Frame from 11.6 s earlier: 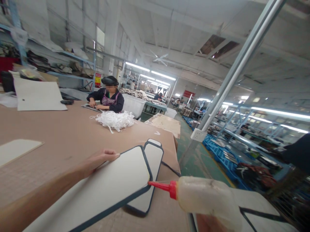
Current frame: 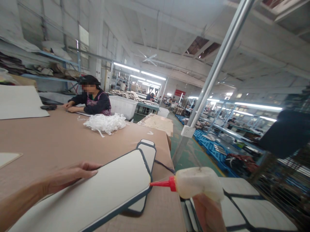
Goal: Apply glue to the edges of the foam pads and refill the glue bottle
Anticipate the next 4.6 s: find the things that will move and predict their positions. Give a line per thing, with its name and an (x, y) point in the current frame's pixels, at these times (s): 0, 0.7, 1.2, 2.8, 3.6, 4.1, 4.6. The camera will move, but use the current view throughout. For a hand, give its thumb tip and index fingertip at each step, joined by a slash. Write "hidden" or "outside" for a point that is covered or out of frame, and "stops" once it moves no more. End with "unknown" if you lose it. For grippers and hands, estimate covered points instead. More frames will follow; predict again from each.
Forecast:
glue bottle with red nozzle: (196, 183) (193, 180) (187, 180) hidden hidden (172, 164) hidden
long white foam pad with dark border: (94, 198) (110, 193) (113, 190) (109, 192) (110, 182) (108, 184) (109, 180)
left hand: (101, 172)/(109, 174) (109, 176)/(117, 174) (109, 176)/(117, 173) (115, 165)/(119, 168) (114, 156)/(113, 160) (114, 159)/(115, 162) (114, 158)/(113, 160)
right hand: (197, 189)/(200, 170) (194, 187)/(204, 173) (187, 186)/(197, 171) unknown

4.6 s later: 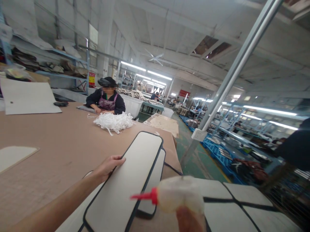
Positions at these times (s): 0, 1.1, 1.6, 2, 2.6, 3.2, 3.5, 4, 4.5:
glue bottle with red nozzle: hidden (183, 162) (187, 168) (186, 177) (191, 185) (212, 203) (210, 211) (217, 206) (216, 208)
long white foam pad with dark border: (126, 182) (132, 188) (133, 182) (140, 180) (157, 188) (161, 203) (165, 198) (167, 194) (169, 196)
left hand: (131, 160)/(127, 161) (132, 173)/(139, 163) (129, 172)/(136, 163) (133, 173)/(141, 163) (148, 181)/(156, 170) (155, 189)/(160, 177) (158, 190)/(162, 179) (160, 189)/(163, 177) (162, 189)/(163, 177)

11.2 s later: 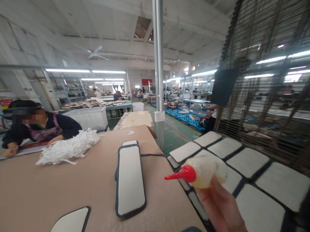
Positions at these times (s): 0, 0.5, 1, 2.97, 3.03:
glue bottle with red nozzle: (203, 171) (228, 168) (206, 178) (168, 192) (169, 194)
right hand: (213, 171)/(206, 159) (240, 173)/(227, 149) (210, 180)/(194, 157) (170, 176)/(159, 158) (173, 177)/(160, 159)

